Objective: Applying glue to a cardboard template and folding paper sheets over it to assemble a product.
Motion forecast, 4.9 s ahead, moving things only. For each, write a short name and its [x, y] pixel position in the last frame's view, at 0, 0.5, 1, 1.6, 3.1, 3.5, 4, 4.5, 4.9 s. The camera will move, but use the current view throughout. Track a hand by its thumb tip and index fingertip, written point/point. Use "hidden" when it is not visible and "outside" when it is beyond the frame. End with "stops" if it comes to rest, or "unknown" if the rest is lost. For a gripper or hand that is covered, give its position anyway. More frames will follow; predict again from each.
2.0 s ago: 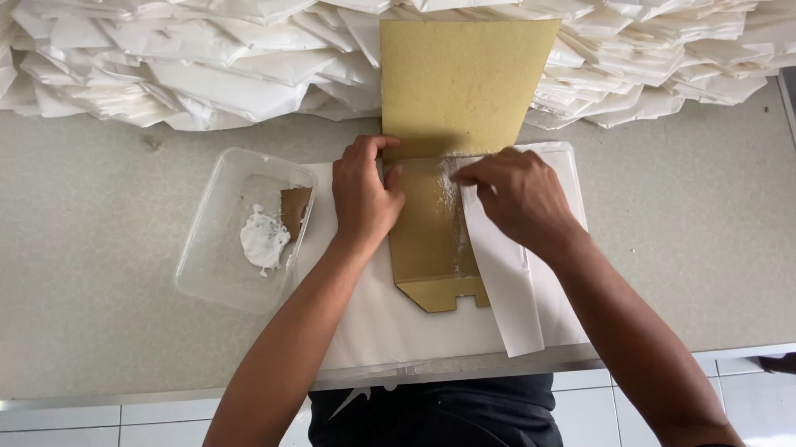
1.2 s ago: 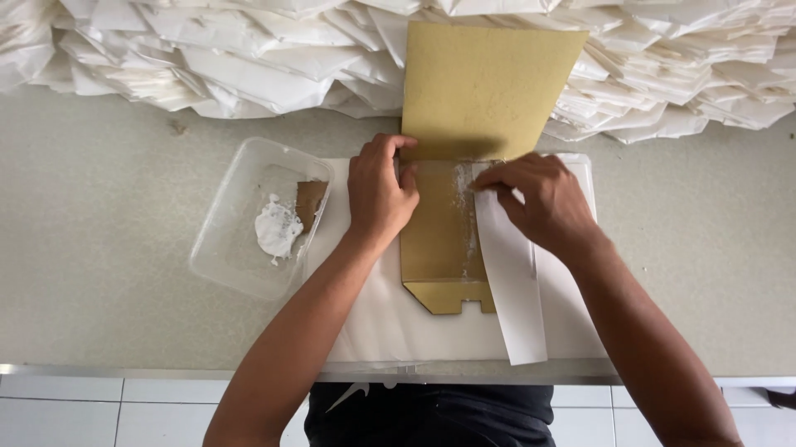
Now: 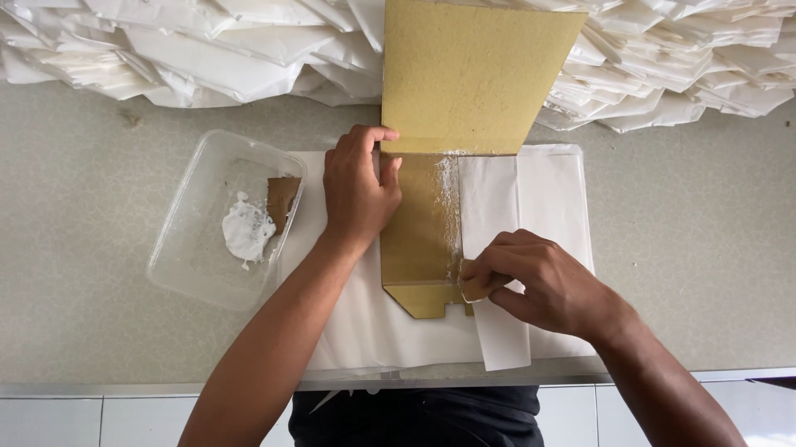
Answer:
brown cardboard glue spreader: [474, 284] [474, 207] [487, 231] [461, 243] [215, 236] [211, 234] [198, 249] [216, 265] [216, 243]
right hand: [486, 283]/[486, 290] [483, 211]/[481, 219] [484, 233]/[489, 232] [476, 240]/[462, 248] [233, 225]/[252, 233] [206, 232]/[243, 229] [186, 244]/[214, 243] [234, 245]/[220, 262] [230, 220]/[207, 213]

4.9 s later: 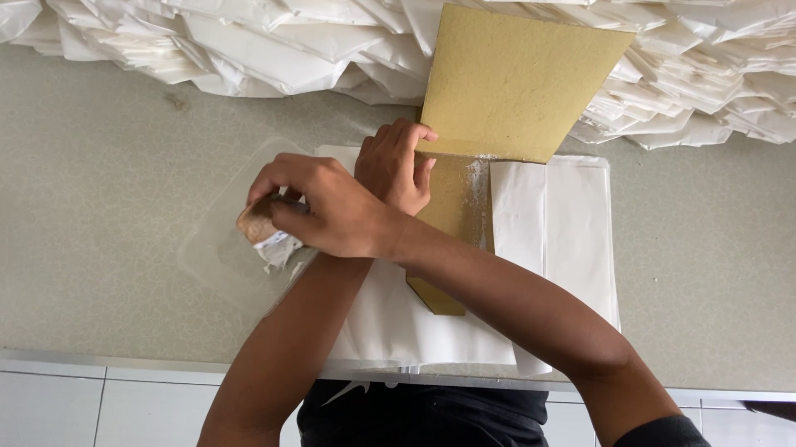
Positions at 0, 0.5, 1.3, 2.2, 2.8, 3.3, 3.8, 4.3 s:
brown cardboard glue spreader: [260, 226] [417, 173] [500, 265] [495, 266] [518, 215] [523, 177] [558, 171] [523, 218]
yellow cardboard template: [483, 156] [483, 156] [483, 156] [485, 172] [468, 161] [471, 152] [472, 133] [470, 129]
white paper sheet: [519, 246] [519, 246] [519, 246] [508, 305] [504, 276] [508, 267] stops
left hand: [426, 164]/[429, 141] [429, 163]/[430, 138] [435, 167]/[431, 139] [434, 168]/[430, 148] [417, 163]/[407, 144] [439, 149]/[426, 143] [471, 186]/[504, 181] [478, 190]/[484, 201]
right hand: [275, 205]/[255, 197] [415, 191]/[436, 158] [499, 263]/[499, 265] [518, 283]/[509, 283] [523, 223]/[540, 219] [530, 186]/[547, 178] [561, 173]/[571, 163] [518, 227]/[541, 226]

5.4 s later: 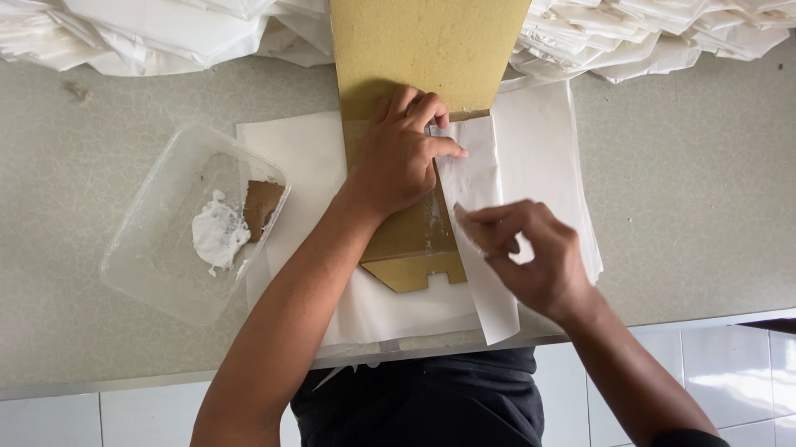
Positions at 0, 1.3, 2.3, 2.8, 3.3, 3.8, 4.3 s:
brown cardboard glue spreader: [476, 230] [461, 262] [463, 311] [450, 266] [503, 260] [500, 237] [488, 229]
left hand: [420, 149]/[452, 161] [435, 144]/[460, 147] [437, 142]/[461, 148] [443, 140]/[462, 146] [436, 144]/[462, 149] stops
right hand: [487, 239]/[499, 248] [458, 264]/[451, 247] [468, 320]/[436, 304] [472, 284]/[453, 270] [508, 266]/[505, 254] [504, 242]/[505, 234] [490, 237]/[506, 237]

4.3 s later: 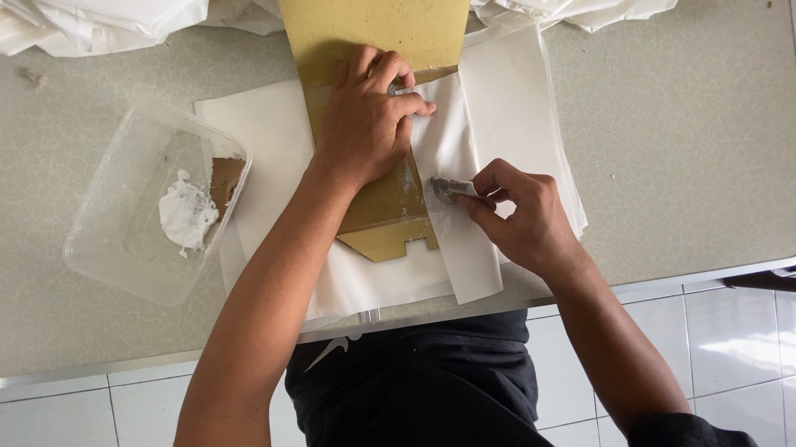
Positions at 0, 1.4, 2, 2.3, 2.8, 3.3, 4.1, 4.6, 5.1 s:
brown cardboard glue spreader: [461, 192] [474, 206] [448, 251] [463, 315] [457, 235] [469, 215] [428, 181] [466, 193] [447, 259]
left hand: [405, 108]/[430, 111] [405, 106]/[428, 111] [406, 106]/[429, 110] [404, 107]/[427, 108] [405, 106]/[427, 111] [404, 105]/[428, 112] [401, 101]/[427, 107] [386, 108]/[426, 108] [391, 108]/[427, 106]
right hand: [464, 201]/[480, 199] [479, 216]/[484, 210] [457, 239]/[466, 254] [451, 308]/[461, 311] [465, 230]/[447, 214] [484, 219]/[482, 207] [441, 169]/[427, 173] [467, 201]/[451, 195] [445, 266]/[452, 286]

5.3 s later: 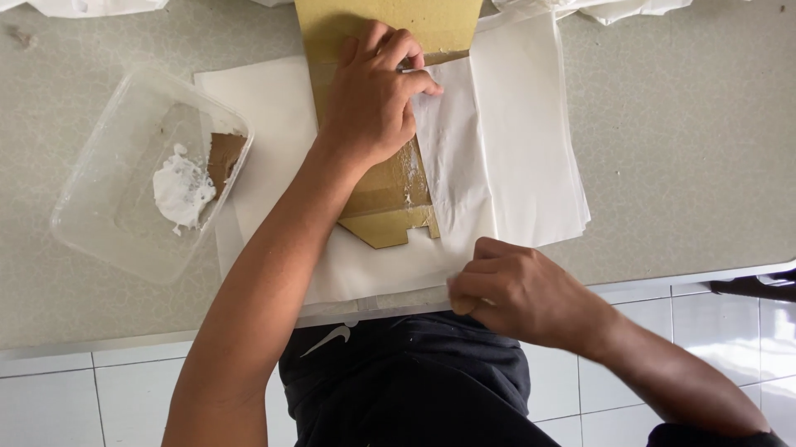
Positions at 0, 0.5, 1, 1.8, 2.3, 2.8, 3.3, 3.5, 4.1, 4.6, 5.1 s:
brown cardboard glue spreader: [463, 298] [441, 266] [443, 178] [144, 170] [156, 176] stops
yellow cardboard template: [398, 27] [398, 27] [398, 27] [355, 33] [371, 36] [389, 43] [390, 43] [394, 42] [388, 49] [393, 53] [393, 54]
left hand: [398, 94]/[435, 93] [400, 93]/[435, 91] [387, 44]/[387, 41] outside/[290, 19] outside/[297, 12] [288, 1]/[299, 15] [293, 2]/[295, 14] outside/[291, 4] [324, 16]/[294, 6] stops
right hand: [460, 285]/[469, 307] [444, 259]/[448, 278] [464, 186]/[439, 174] [192, 141]/[190, 162] [215, 198]/[242, 191] [450, 61]/[454, 60] [452, 62]/[462, 58] [451, 59]/[467, 63] [446, 64]/[458, 63] [452, 61]/[463, 70] [454, 57]/[464, 66]

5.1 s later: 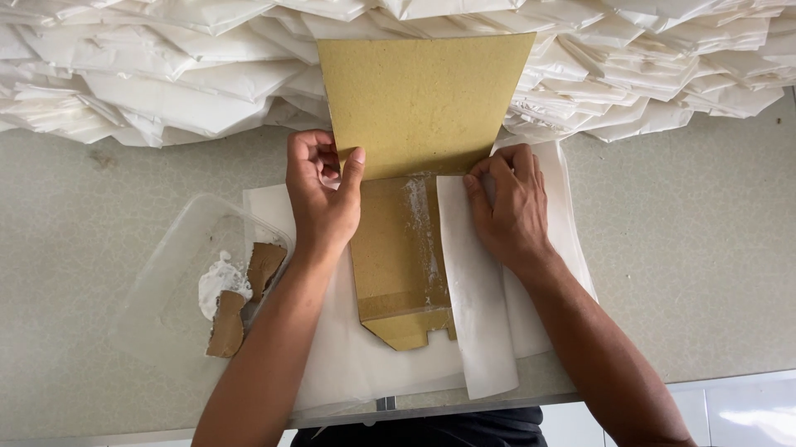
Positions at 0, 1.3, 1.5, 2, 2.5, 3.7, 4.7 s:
left hand: [360, 151]/[335, 141] [364, 177]/[322, 131] [345, 175]/[316, 136] [358, 225]/[344, 174] [352, 221]/[328, 170] [349, 237]/[302, 186] [302, 227]/[246, 164]
right hand: [469, 174]/[479, 180] [477, 168]/[492, 170] stops

